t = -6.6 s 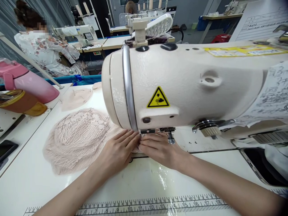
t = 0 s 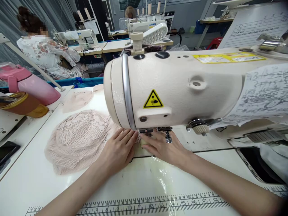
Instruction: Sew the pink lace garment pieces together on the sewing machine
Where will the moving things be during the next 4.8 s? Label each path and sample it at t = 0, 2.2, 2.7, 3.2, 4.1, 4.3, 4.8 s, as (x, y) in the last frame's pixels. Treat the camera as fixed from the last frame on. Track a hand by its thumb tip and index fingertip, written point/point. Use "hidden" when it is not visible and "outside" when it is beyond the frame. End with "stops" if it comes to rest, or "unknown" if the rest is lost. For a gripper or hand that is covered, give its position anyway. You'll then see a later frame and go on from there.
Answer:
pink lace garment piece: (79, 139) (79, 139) (79, 137) (136, 158) (144, 178) (144, 172) (143, 168)
left hand: (134, 145)/(139, 134) (136, 140)/(137, 132) (95, 132)/(94, 128) (134, 172)/(141, 172) (138, 141)/(137, 142) (137, 140)/(135, 142) (142, 141)/(142, 137)
right hand: (147, 145)/(139, 136) (150, 139)/(142, 131) (153, 139)/(146, 132) (154, 132)/(152, 131) (149, 149)/(145, 139) (153, 147)/(150, 143) (152, 144)/(149, 144)

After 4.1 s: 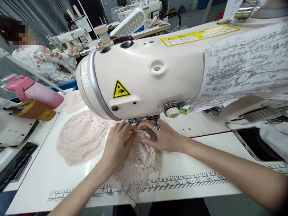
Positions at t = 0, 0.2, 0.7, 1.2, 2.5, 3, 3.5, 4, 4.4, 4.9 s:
pink lace garment piece: (137, 162) (137, 157) (137, 155) (133, 147) (130, 139) (127, 139) (131, 132) (134, 134) (132, 135) (131, 137)
left hand: (134, 132)/(133, 133) (132, 131)/(131, 133) (137, 132)/(137, 128) (138, 135)/(141, 124) (138, 158)/(139, 147) (115, 151)/(121, 151) (130, 137)/(136, 139) (132, 138)/(140, 130) (127, 140)/(140, 129) (123, 140)/(137, 127)
right hand: (144, 138)/(139, 130) (147, 136)/(144, 133) (147, 133)/(144, 134) (145, 132)/(142, 127) (150, 134)/(145, 135) (147, 146)/(146, 142) (145, 139)/(143, 134) unknown

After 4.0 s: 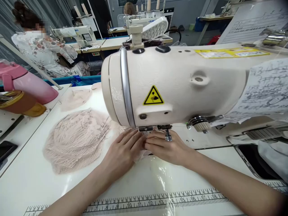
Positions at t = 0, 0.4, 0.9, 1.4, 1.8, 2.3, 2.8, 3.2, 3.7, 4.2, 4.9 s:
pink lace garment piece: (140, 142) (137, 143) (134, 145) (135, 142) (137, 142) (137, 139) (134, 137) (134, 138) (132, 135) (127, 133) (128, 133)
left hand: (135, 147)/(144, 138) (129, 148)/(144, 136) (123, 147)/(141, 134) (131, 146)/(140, 131) (136, 147)/(141, 131) (137, 145)/(142, 130) (136, 147)/(144, 136) (130, 144)/(141, 135) (133, 146)/(139, 134) (138, 149)/(140, 135) (138, 149)/(143, 137)

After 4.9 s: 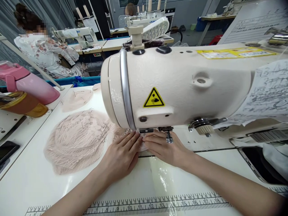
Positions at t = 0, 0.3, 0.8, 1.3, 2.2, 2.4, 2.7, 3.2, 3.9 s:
pink lace garment piece: (128, 134) (128, 133) (127, 132) (128, 133) (131, 138) (130, 138) (130, 138) (130, 144) (130, 145)
left hand: (138, 150)/(144, 138) (139, 150)/(144, 137) (139, 146)/(143, 134) (134, 145)/(141, 141) (137, 150)/(134, 156) (138, 151)/(134, 157) (135, 156)/(144, 137) (134, 157)/(143, 137) (133, 155)/(143, 136)

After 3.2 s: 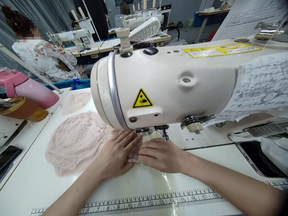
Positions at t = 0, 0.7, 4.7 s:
pink lace garment piece: (128, 144) (129, 145) (119, 129)
left hand: (133, 157)/(141, 136) (132, 154)/(141, 136) (138, 145)/(141, 135)
right hand: (143, 155)/(142, 158) (142, 158)/(140, 160) (150, 139)/(144, 132)

